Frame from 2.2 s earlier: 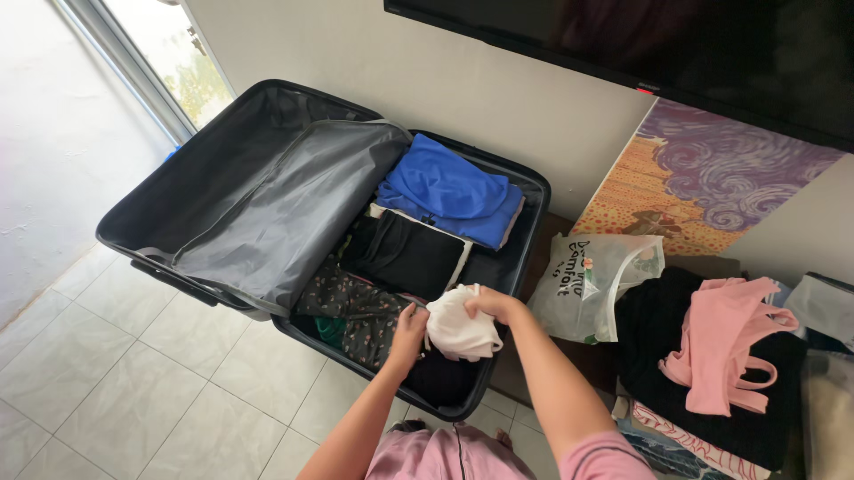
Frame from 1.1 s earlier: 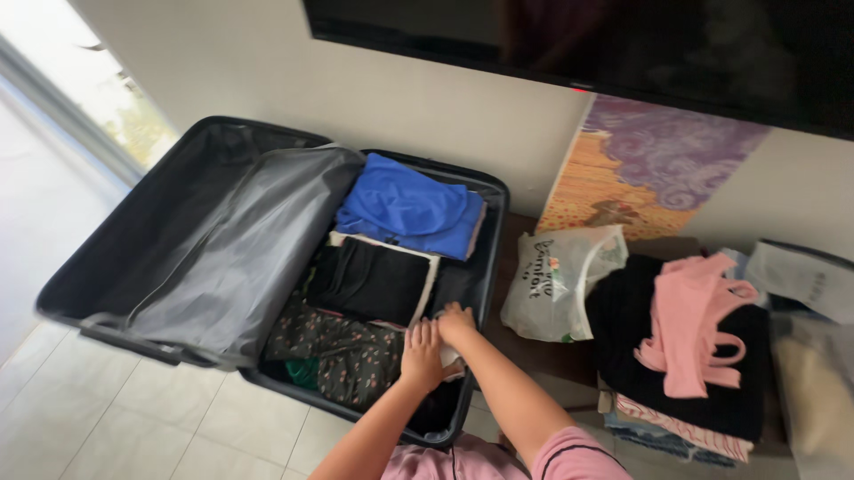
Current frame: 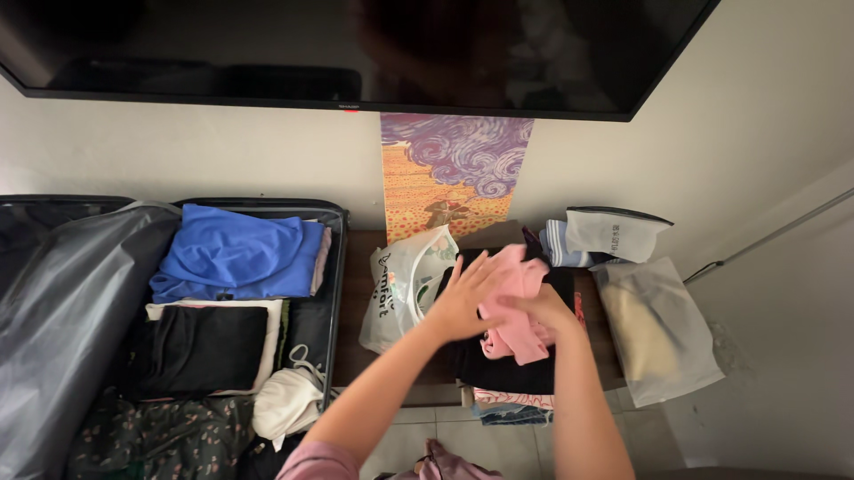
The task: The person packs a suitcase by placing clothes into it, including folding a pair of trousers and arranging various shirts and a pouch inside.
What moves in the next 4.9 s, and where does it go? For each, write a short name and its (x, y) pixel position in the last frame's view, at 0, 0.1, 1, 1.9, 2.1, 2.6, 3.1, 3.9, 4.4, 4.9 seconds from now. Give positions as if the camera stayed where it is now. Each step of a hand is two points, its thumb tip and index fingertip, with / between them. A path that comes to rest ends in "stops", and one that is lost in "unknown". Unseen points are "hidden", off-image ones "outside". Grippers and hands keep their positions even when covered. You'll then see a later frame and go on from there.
pink garment: (514, 304) (513, 309) (383, 320) (325, 358) (291, 366) (285, 343) (302, 348) (298, 377) (292, 372) (315, 365)
left hand: (504, 323)/(505, 271) (504, 310)/(511, 263) (369, 348)/(349, 307) (298, 372)/(303, 353) (262, 373)/(275, 363) (226, 360)/(241, 336) (283, 372)/(268, 365) (285, 382)/(289, 359) (263, 391)/(271, 356) (263, 384)/(277, 368)
right hand: (508, 302)/(510, 292) (508, 310)/(504, 296) (371, 323)/(383, 286) (318, 319)/(318, 313) (361, 276)/(360, 260) (318, 335)/(302, 334) (305, 331)/(294, 335) (299, 372)/(290, 362) (287, 365)/(303, 336) (301, 367)/(299, 348)

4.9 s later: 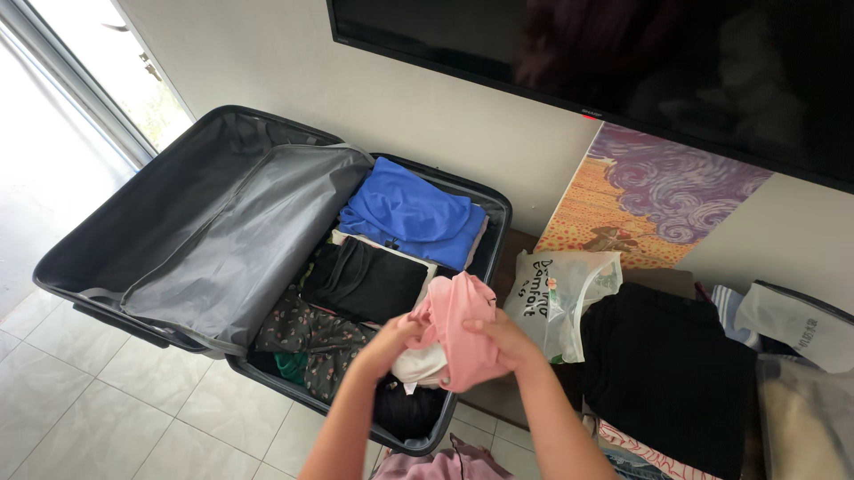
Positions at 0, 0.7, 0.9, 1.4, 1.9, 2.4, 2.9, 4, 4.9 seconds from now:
pink garment: (460, 328) (454, 323) (456, 322) (450, 309) (444, 346) (441, 330) (439, 306) (442, 319) (440, 331)
left hand: (420, 326)/(428, 318) (420, 320)/(438, 310) (426, 318)/(431, 303) (417, 305)/(461, 315) (436, 311)/(464, 320) (439, 323)/(463, 321) (430, 290)/(442, 283) (427, 289)/(434, 293) (449, 339)/(423, 304)
right hand: (468, 324)/(460, 307) (454, 307)/(454, 293) (458, 303)/(456, 289) (462, 293)/(456, 272) (452, 341)/(431, 317) (457, 331)/(426, 294) (444, 313)/(434, 295) (435, 304)/(437, 270) (421, 301)/(427, 296)

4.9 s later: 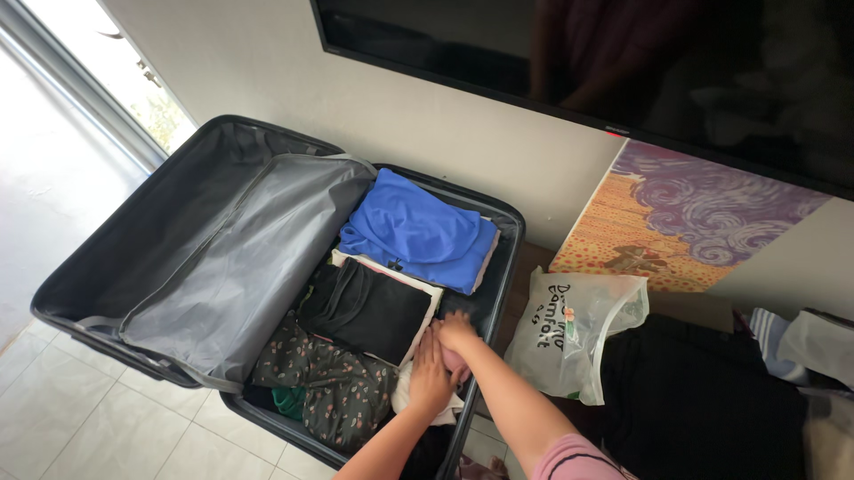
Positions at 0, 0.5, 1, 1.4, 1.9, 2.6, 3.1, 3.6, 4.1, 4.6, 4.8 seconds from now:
pink garment: (452, 359) (454, 339) stops
"Dive into Comfort" printed bag: (574, 328) (579, 341) (563, 335) (672, 442) outside outside hidden hidden hidden hidden hidden
frosted zip bag: (830, 437) (830, 437) (830, 437) (830, 437) (830, 437) (830, 437) (830, 437) outside outside outside outside
cream knitted hat: (830, 448) (830, 448) (830, 448) (830, 448) (830, 448) (830, 448) (830, 448) (830, 448) outside outside (840, 391)
left hand: (462, 368)/(433, 331) (456, 376)/(436, 334) (536, 409)/(539, 367) outside/(599, 415) outside outside outside outside/(708, 432) outside/(697, 431) (656, 466)/(660, 441) (603, 440)/(587, 399)
right hand: (432, 323)/(439, 316) (581, 342)/(624, 335) (589, 379)/(601, 379) outside outside outside outside outside outside outside outside

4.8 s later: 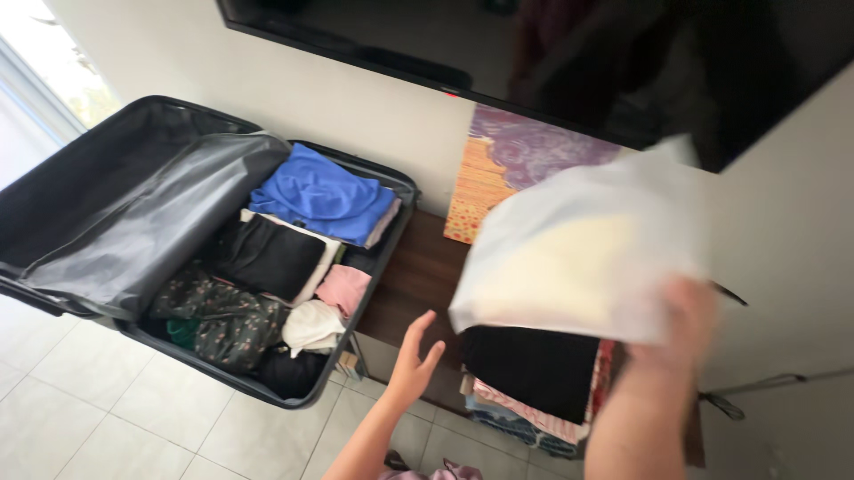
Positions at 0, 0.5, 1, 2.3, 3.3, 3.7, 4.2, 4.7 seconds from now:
frosted zip bag: (587, 253) (402, 258) (405, 240) (434, 293) (427, 293) (418, 289) (410, 289) (447, 289)
cream knitted hat: (560, 271) (407, 256) (406, 258) (434, 313) (441, 319) (427, 299) (593, 234) (563, 232)
left hand: (442, 346)/(433, 315) (392, 297)/(391, 268) (413, 297)/(415, 289) (424, 267)/(431, 265) (408, 279)/(415, 259) (397, 279)/(403, 256) (383, 280)/(382, 242) (456, 250)/(460, 228)
right hand: (671, 285)/(656, 280) (422, 270)/(420, 275) (433, 268)/(440, 289) (473, 282)/(477, 274) (428, 276)/(427, 275) (430, 296)/(438, 283) (612, 256)/(631, 230) (611, 251)/(631, 224)

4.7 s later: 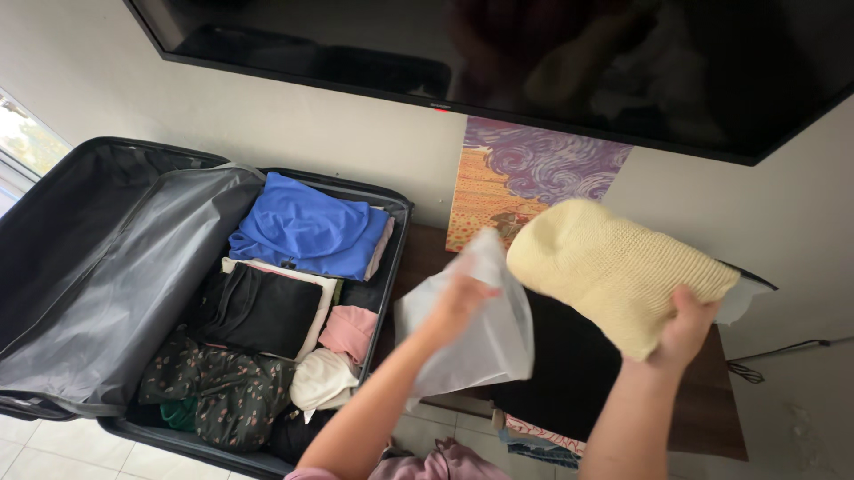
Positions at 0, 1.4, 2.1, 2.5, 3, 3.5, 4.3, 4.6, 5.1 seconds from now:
frosted zip bag: (470, 324) (493, 327) stops
cream knitted hat: (614, 269) (439, 314) (380, 339) (374, 349) (368, 356) (377, 353) (371, 336) (364, 333) (383, 320)
left hand: (476, 286)/(475, 257) (422, 314)/(425, 303) (370, 304)/(363, 285) (365, 343)/(367, 288) (369, 346)/(352, 282) (356, 339)/(379, 296) (340, 336)/(362, 321) (329, 327)/(360, 321) (358, 343)/(336, 301)
right hand: (676, 287)/(691, 249) (469, 306)/(470, 288) (396, 363)/(402, 297) (363, 351)/(378, 342) (402, 350)/(383, 320) (402, 329)/(394, 307) (394, 355)/(411, 305) (386, 362)/(389, 338) (395, 343)/(400, 323)

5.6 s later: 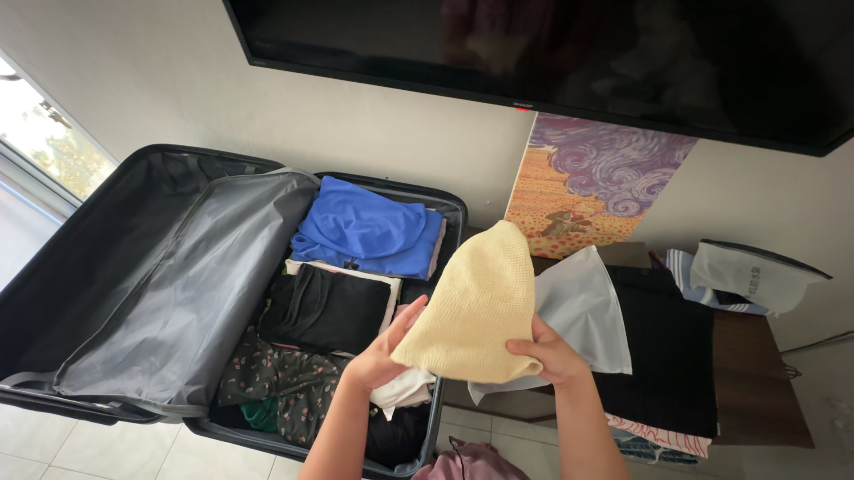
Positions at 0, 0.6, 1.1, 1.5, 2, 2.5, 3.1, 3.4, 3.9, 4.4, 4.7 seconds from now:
cream knitted hat: (476, 304) (453, 371) (467, 245) (449, 248) (459, 230) (459, 240) (456, 268) (449, 272) (433, 274) (457, 226) (441, 245)
left hand: (417, 361)/(427, 309) (443, 339)/(439, 319) (427, 278)/(433, 242) (421, 266)/(435, 249) (429, 241)/(426, 223) (455, 270)/(419, 214) (463, 297)/(462, 276) (457, 299)/(437, 255) (440, 302)/(444, 285) (437, 272)/(446, 248) (441, 274)/(446, 251)
right hand: (511, 343)/(503, 304) (472, 369)/(465, 334) (468, 229)/(489, 192) (453, 229)/(451, 200) (465, 213)/(472, 177) (468, 211)/(460, 215) (444, 239)/(451, 224) (447, 231)/(466, 229) (432, 261)/(445, 222) (451, 227)/(473, 186) (441, 239)/(457, 203)

